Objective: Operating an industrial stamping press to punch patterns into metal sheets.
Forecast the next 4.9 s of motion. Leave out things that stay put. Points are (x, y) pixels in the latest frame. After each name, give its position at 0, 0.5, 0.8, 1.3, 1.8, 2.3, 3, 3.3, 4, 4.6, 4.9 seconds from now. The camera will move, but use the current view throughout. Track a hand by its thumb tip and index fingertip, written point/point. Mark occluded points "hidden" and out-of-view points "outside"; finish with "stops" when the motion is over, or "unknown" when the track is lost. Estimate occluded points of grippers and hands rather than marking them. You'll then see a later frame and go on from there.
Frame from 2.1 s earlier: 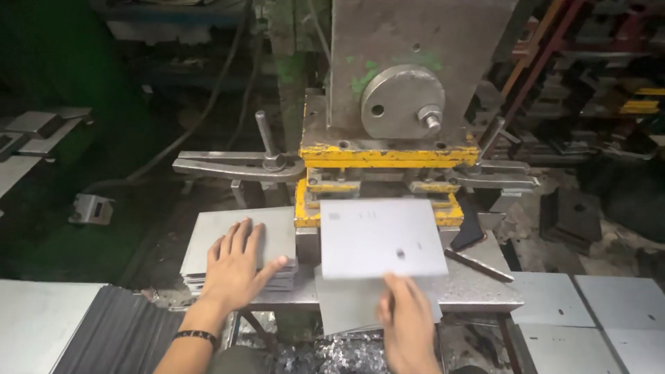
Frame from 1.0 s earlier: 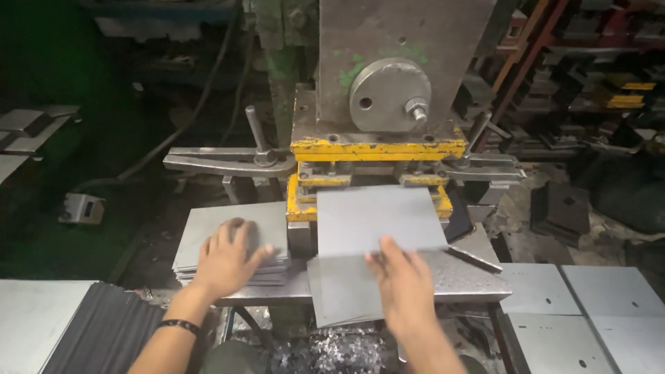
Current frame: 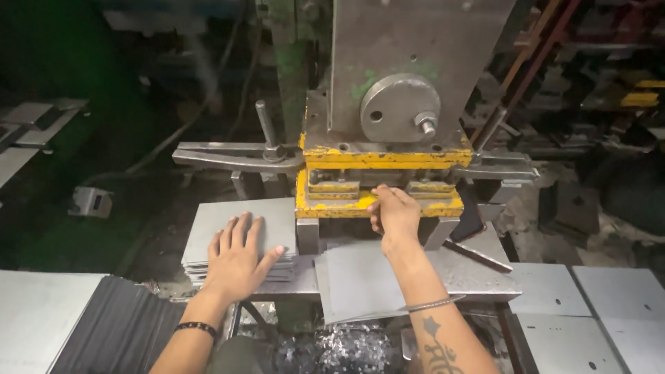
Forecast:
grey metal sheet: (378, 189) (379, 185) (384, 259) (410, 288) (410, 288) (410, 288) (410, 288) (410, 288) (410, 288) hidden hidden
grey metal sheet: (241, 230) (241, 230) (241, 230) (244, 230) (243, 240) (342, 277) (380, 189) (378, 190) (372, 188) (386, 255) (370, 281)
left hand: (278, 252)/(255, 218) (278, 249)/(253, 217) (284, 265)/(257, 217) (259, 248)/(240, 214) (232, 255)/(224, 247) (302, 235)/(283, 254) (286, 253)/(252, 218) (285, 252)/(251, 218) (290, 262)/(249, 216) (286, 267)/(251, 219) (228, 252)/(234, 236)
right hand: (378, 189)/(376, 191) (380, 186)/(387, 190) (396, 297)/(391, 307) (396, 327)/(390, 347) (381, 332)/(373, 340) (356, 300)/(347, 296) (377, 188)/(373, 189) (367, 191)/(366, 190) (375, 187)/(368, 192) (394, 294)/(387, 304) (382, 312)/(374, 329)

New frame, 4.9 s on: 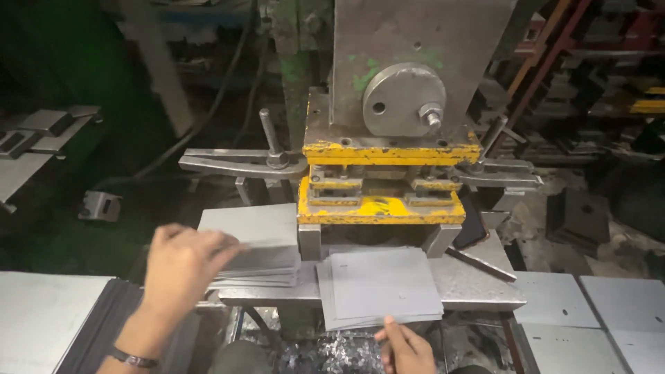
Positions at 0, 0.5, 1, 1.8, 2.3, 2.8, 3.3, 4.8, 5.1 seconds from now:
grey metal sheet: (244, 247) (350, 282) (377, 204) (378, 197) (378, 198) (379, 216) (377, 286) stops
grey metal sheet: (249, 225) (249, 225) (249, 225) (249, 225) (249, 225) (249, 225) (245, 255) (380, 196) (378, 195)
left hand: (233, 260)/(239, 244) (292, 240)/(276, 236) (269, 262)/(240, 230) (269, 263)/(239, 231) (269, 262)/(239, 229) (272, 266)/(240, 228) (232, 266)/(213, 252) (287, 265)/(256, 228) (287, 265)/(256, 227)
right hand: (387, 322)/(379, 340) (381, 299)/(382, 282) (385, 220)/(382, 221) (384, 194)/(373, 201) (385, 195)/(374, 201) (384, 229)/(381, 234) (388, 325)/(379, 341) (384, 195)/(379, 197) (383, 195)/(377, 202)

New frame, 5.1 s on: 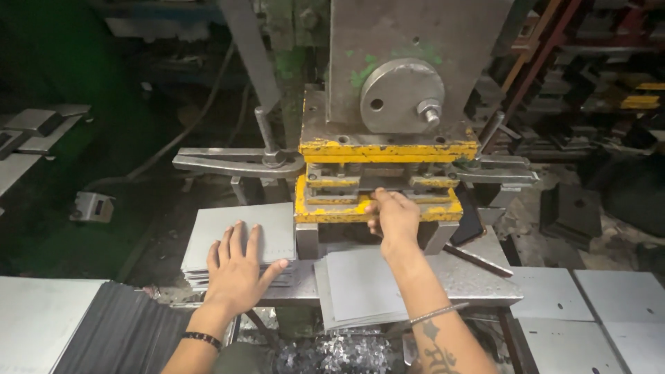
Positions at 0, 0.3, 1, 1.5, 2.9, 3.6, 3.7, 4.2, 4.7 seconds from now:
grey metal sheet: (376, 192) (375, 192) (382, 188) (378, 189) (368, 290) stops
grey metal sheet: (241, 236) (241, 236) (241, 236) (241, 236) (392, 236) (378, 192) stops
left hand: (285, 264)/(253, 225) (284, 262)/(252, 226) (285, 263)/(253, 225) (284, 264)/(253, 225) (281, 246)/(261, 222) (289, 279)/(260, 223) stops
right hand: (380, 192)/(375, 199) (381, 191)/(372, 199) (381, 200)/(379, 200) (378, 191)/(381, 197) (409, 258)/(401, 268) (381, 201)/(373, 206) (377, 200)/(369, 201) (381, 190)/(372, 196) (380, 191)/(372, 197)

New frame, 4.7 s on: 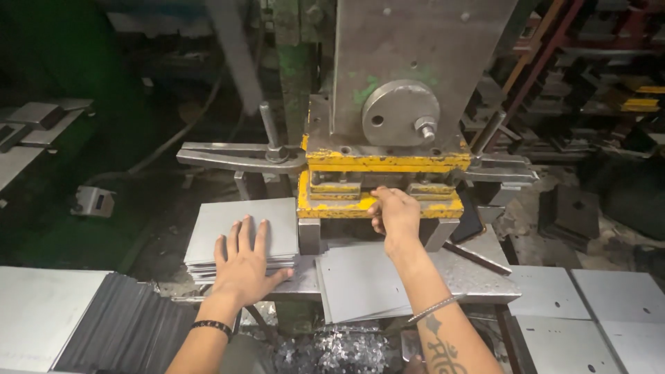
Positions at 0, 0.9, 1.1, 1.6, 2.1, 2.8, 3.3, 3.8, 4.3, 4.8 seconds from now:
grey metal sheet: (378, 190) (378, 281) stops
grey metal sheet: (243, 230) (234, 239) (233, 211) (233, 243) (308, 297) (380, 188) (378, 189) (377, 190) (377, 189) (381, 226)
left hand: (290, 274)/(260, 220) (248, 273)/(253, 242) (231, 217)/(227, 210) (235, 293)/(248, 263) (310, 251)/(308, 258) (288, 248)/(253, 219) (288, 244)/(252, 221) (271, 277)/(246, 227) (270, 266)/(245, 223) (268, 269)/(247, 224)
right hand: (381, 188)/(373, 195) (394, 315)/(386, 337) (387, 315)/(379, 334) (380, 331)/(375, 351) (343, 312)/(332, 308) (377, 202)/(370, 200) (367, 190)/(365, 192) (374, 189)/(372, 200) (373, 188)/(371, 198) (386, 258)/(384, 261)

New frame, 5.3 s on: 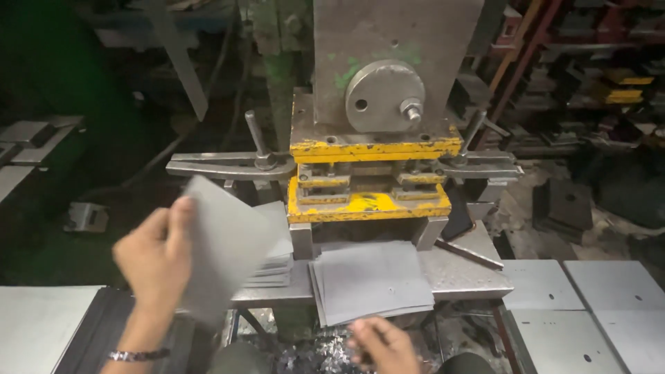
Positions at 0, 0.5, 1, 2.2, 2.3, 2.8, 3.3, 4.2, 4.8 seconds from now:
grey metal sheet: (220, 249) (362, 254) (369, 190) (364, 190) (363, 189) (368, 203) (367, 280) stops
grey metal sheet: (270, 224) (270, 224) (270, 224) (270, 224) (270, 224) (270, 224) (233, 238) (370, 192) (366, 191)
left hand: (184, 205)/(172, 240) (263, 241)/(243, 221) (273, 265)/(241, 227) (273, 268)/(242, 227) (273, 268)/(242, 227) (272, 266)/(240, 228) (218, 220)/(188, 234) (282, 271)/(249, 226) (281, 270)/(248, 226)
right hand: (360, 326)/(353, 330) (384, 279)/(378, 273) (369, 196)/(363, 197) (363, 190)/(361, 196) (363, 188)/(360, 194) (379, 218)/(375, 225) (375, 312)/(366, 323) (377, 212)/(370, 210) (370, 188)/(366, 192)

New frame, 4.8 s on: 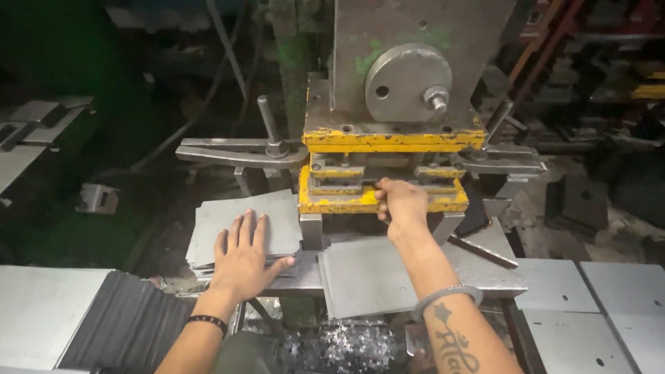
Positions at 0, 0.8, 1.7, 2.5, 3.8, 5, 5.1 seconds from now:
grey metal sheet: (380, 184) (380, 183) (376, 276) stops
grey metal sheet: (245, 226) (245, 226) (230, 238) (388, 211) (380, 182) stops
left hand: (291, 261)/(258, 215) (291, 259)/(259, 213) (238, 248)/(239, 232) (281, 250)/(254, 217) (280, 248)/(252, 216) (283, 251)/(253, 217) (283, 252)/(252, 218)
right hand: (385, 180)/(380, 184) (383, 182)/(379, 186) (397, 322)/(389, 338) (406, 232)/(400, 233) (384, 178)/(377, 186) (376, 177)/(379, 185) (380, 181)/(381, 187)

